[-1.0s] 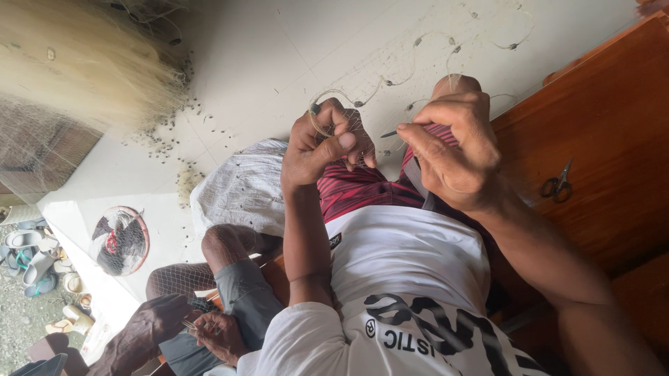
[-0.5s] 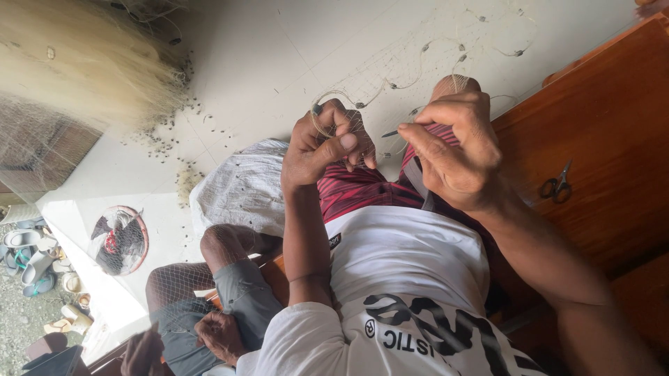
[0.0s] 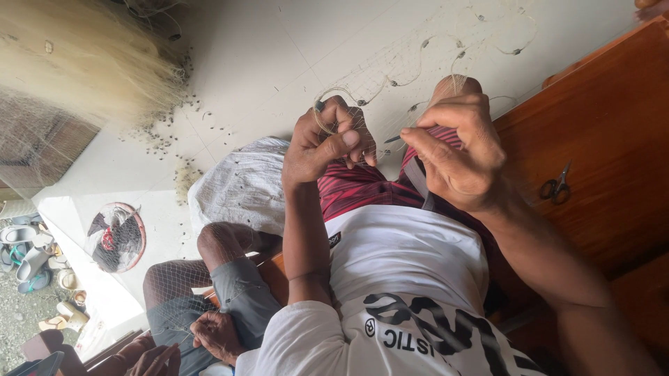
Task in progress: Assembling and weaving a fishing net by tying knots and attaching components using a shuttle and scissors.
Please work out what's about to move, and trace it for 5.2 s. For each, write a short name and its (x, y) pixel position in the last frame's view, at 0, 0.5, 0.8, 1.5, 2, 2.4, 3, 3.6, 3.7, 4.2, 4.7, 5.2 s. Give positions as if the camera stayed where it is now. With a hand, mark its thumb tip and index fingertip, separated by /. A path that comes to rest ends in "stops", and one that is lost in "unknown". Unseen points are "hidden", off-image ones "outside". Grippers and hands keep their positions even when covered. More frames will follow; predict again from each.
dark netting shuttle: (396, 138) (389, 155) (394, 159) (387, 166) (383, 269) (415, 173) (431, 190) (444, 198) (449, 200) (494, 185) (413, 206) (339, 175)
fishing net with weighted line: (356, 115) (367, 116) (372, 112) (374, 106) (373, 113) (363, 116) (363, 125) (365, 124) (365, 124) (362, 129) (348, 127) (350, 130)
left hand: (357, 136)/(351, 143) (370, 140)/(361, 146) (372, 141)/(364, 145) (381, 131)/(374, 138) (374, 140)/(357, 139) (366, 150)/(344, 145) (380, 157)/(343, 149) (378, 150)/(340, 148) (375, 150)/(338, 148) (374, 154)/(335, 156) (359, 153)/(326, 153) (315, 181)/(323, 154)
right hand: (411, 132)/(394, 132) (398, 157)/(393, 146) (409, 149)/(412, 143) (403, 158)/(390, 151) (378, 253)/(378, 257) (396, 173)/(395, 165) (407, 194)/(404, 193) (419, 204)/(415, 202) (423, 205)/(419, 204) (464, 198)/(458, 199) (411, 215)/(397, 202) (350, 187)/(356, 173)

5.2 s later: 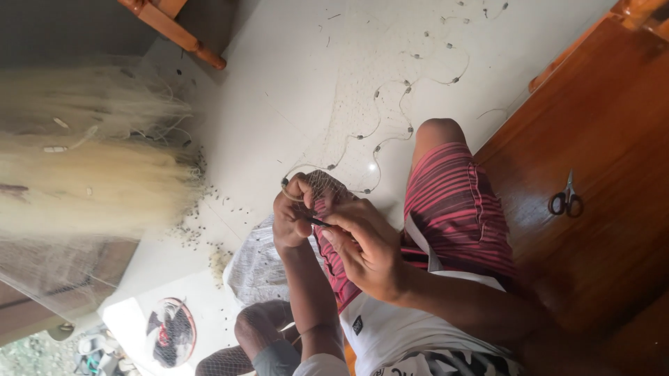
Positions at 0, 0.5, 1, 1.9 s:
dark netting shuttle: (319, 222) (310, 225) (307, 214) (293, 233)
fishing net with weighted line: (323, 183) (316, 179) (302, 167) (295, 186)
small black scissors: (567, 198) (567, 198) (586, 194) (579, 184)
left hand: (301, 233)/(309, 207) (291, 190)/(299, 190) (284, 177)/(292, 180) (269, 205)/(273, 207)
right hand: (327, 231)/(325, 219) (504, 175)/(506, 166) (579, 202)/(591, 198) (573, 196)/(584, 194)

